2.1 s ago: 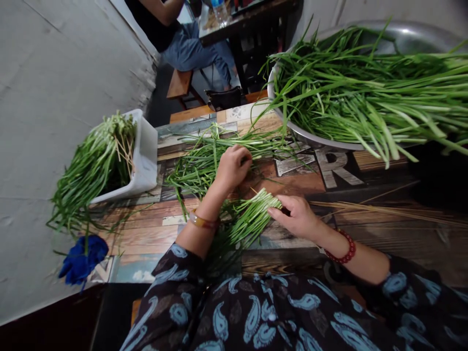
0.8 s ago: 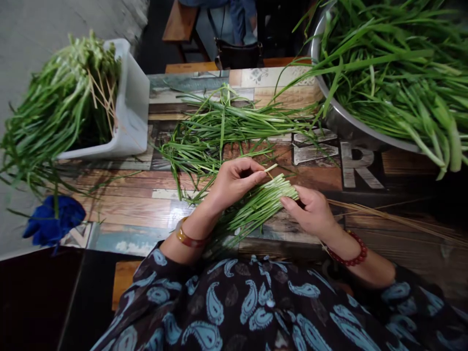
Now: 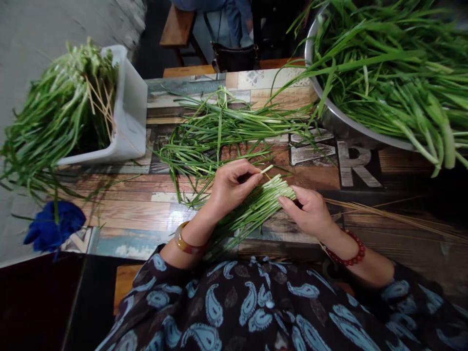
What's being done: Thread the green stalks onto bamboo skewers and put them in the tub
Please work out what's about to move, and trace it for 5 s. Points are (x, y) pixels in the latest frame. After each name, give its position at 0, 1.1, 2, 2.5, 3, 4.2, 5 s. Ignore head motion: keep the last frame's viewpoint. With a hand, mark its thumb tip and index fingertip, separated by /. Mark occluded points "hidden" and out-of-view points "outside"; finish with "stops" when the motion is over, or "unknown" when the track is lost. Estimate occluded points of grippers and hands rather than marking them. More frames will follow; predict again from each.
bamboo skewer threaded with green stalks: (256, 209) (239, 206) (232, 162) (226, 169) hidden hidden (83, 116)
left hand: (264, 175)/(262, 181) (274, 189)/(261, 197) unknown

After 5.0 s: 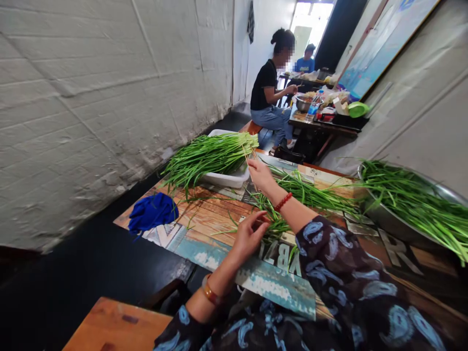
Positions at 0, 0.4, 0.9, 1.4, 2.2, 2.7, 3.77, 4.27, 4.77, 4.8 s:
bamboo skewer threaded with green stalks: (219, 151) (221, 142) stops
bunch of green stalks: hidden hidden hidden hidden (443, 201) (445, 202) outside outside outside outside
left hand: (268, 223)/(268, 213) (263, 208)/(260, 198) (290, 237)/(299, 224) (340, 211)/(332, 203) (427, 207)/(463, 204) (458, 220)/(464, 210) outside outside outside outside
right hand: (247, 171)/(243, 167) (335, 214)/(326, 210) (372, 281)/(360, 268) (346, 246)/(338, 241) (339, 233)/(331, 231) (343, 235)/(339, 238) (349, 229)/(343, 227) (421, 212)/(448, 198) unknown

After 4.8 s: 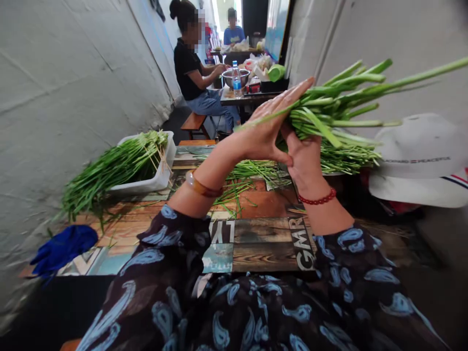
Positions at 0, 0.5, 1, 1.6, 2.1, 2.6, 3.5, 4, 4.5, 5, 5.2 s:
bunch of green stalks: (314, 109) (262, 119) (218, 179) (213, 184) stops
left hand: (291, 144)/(291, 101) (230, 144)/(244, 100) (222, 197)/(226, 174) (239, 179)/(242, 163) (246, 219)/(252, 211) unknown
right hand: (282, 122)/(282, 107) (228, 132)/(227, 120) (302, 213)/(297, 208) (311, 211)/(308, 209) (284, 203)/(281, 200) (283, 210)/(281, 200) (269, 205)/(266, 196) (187, 175)/(185, 173) (233, 188)/(236, 187) (282, 215)/(278, 214) (303, 229)/(296, 226)

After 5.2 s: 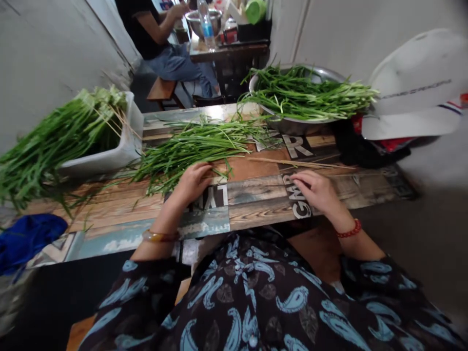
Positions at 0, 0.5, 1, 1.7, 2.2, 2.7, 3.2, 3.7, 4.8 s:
bamboo skewer: hidden hidden hidden hidden hidden hidden (251, 151) (258, 156) (260, 184)
left hand: (215, 179)/(217, 170) (213, 199)/(216, 190) (213, 199)/(216, 191) (223, 154)/(225, 152) (222, 156)/(224, 162) (172, 140)/(171, 143) (213, 149)/(213, 155) (231, 161)/(236, 156) (232, 158)/(234, 161)
right hand: (295, 182)/(288, 181) (256, 209)/(249, 206) (274, 159)/(273, 161) (255, 156)/(255, 160) (261, 161)/(264, 165) (280, 159)/(277, 162) (251, 156)/(244, 151) (254, 156)/(246, 154) (238, 168)/(230, 164)

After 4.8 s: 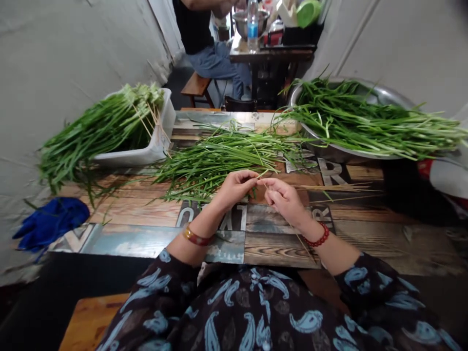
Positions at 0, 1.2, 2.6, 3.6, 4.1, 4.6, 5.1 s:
left hand: (262, 181)/(263, 182) (262, 182)/(262, 182) (261, 183)/(257, 185) (263, 184)/(261, 191) (264, 185)/(263, 187) (265, 181)/(261, 183) (262, 179)/(259, 182)
right hand: (267, 192)/(257, 185) (266, 192)/(259, 186) (265, 191)/(257, 187) (263, 189)/(263, 195) (265, 187)/(264, 194) (265, 189)/(258, 187) (266, 191)/(257, 184)

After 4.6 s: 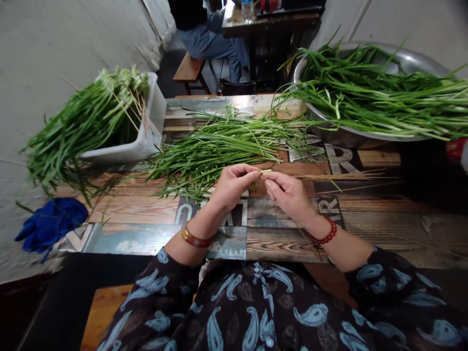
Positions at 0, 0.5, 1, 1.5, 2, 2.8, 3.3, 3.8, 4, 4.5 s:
single green stalk: (261, 173) (258, 170) (257, 170) (259, 173) (259, 173) (253, 181) (255, 179) (261, 178) stops
single green stalk: hidden hidden hidden hidden hidden hidden (247, 147) (257, 167) (259, 169) (259, 172)
left hand: (264, 173)/(261, 176) (260, 171)/(258, 174) (261, 170)/(258, 174) (264, 174)/(261, 179) (264, 175)/(264, 179) (250, 144)/(256, 140) (250, 151)/(252, 152) (261, 170)/(261, 173) (261, 174)/(262, 174) (260, 174)/(260, 178)

